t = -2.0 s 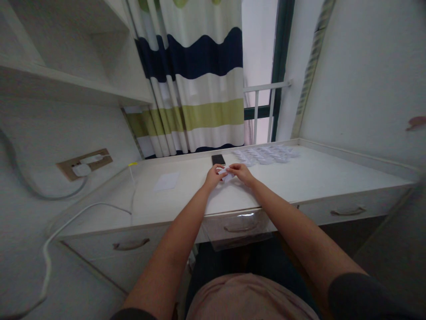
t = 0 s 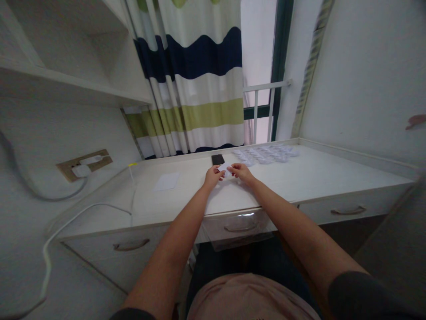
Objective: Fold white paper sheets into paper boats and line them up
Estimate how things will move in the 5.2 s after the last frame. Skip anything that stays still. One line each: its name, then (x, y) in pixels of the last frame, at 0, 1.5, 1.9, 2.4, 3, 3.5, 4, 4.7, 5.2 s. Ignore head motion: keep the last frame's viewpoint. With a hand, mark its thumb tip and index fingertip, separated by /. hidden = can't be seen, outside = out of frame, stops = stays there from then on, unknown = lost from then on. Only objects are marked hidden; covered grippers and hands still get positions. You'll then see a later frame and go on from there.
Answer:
folded white paper: (225, 170) (226, 172) (224, 178) (224, 179) (225, 179) (226, 180) (226, 180) (226, 173) (225, 167)
right hand: (226, 168)/(228, 172) (226, 173)/(227, 171) (224, 176)/(226, 173) (225, 176)/(226, 174) (228, 174)/(227, 175) (227, 174)/(227, 174) (226, 174)/(226, 175) (226, 170)/(228, 168) (230, 168)/(231, 165)

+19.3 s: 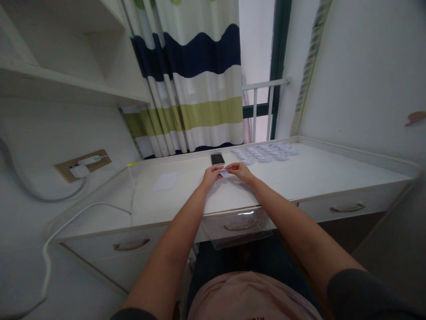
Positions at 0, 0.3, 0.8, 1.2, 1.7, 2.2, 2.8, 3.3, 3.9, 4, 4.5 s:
left hand: (223, 170)/(224, 168) (225, 172)/(221, 168) (230, 176)/(227, 175) (231, 178)/(228, 179) (231, 174)/(228, 176) (227, 170)/(223, 171) (219, 164)/(215, 165) (224, 166)/(220, 167) (227, 175)/(229, 172) (227, 176)/(229, 173) (224, 171)/(223, 171)
right hand: (226, 172)/(225, 170) (227, 173)/(225, 171) (227, 170)/(225, 165) (225, 172)/(225, 174) (227, 169)/(227, 171) (226, 172)/(227, 174) (229, 163)/(233, 164) stops

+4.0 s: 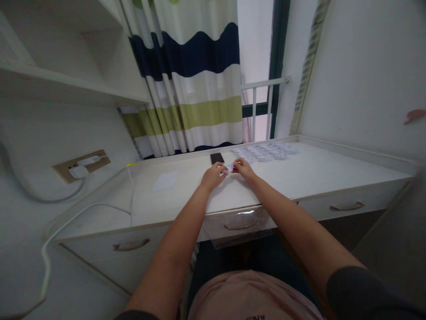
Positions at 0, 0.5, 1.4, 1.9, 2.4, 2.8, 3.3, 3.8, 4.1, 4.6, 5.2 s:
left hand: (227, 175)/(229, 172) (224, 170)/(222, 171) (225, 169)/(221, 170) (226, 169)/(223, 168) (226, 172)/(222, 167) (226, 174)/(223, 168) (224, 173)/(223, 170) (226, 170)/(224, 168) (225, 169)/(224, 168) (221, 166)/(224, 168) (226, 170)/(224, 171)
right hand: (231, 162)/(234, 163) (231, 161)/(234, 163) (227, 168)/(227, 166) (227, 167)/(227, 165) (227, 169)/(227, 166) (226, 173)/(225, 172) (226, 172)/(226, 172) (226, 166)/(228, 167) (228, 163)/(232, 167) (234, 157)/(232, 162) (228, 167)/(228, 165)

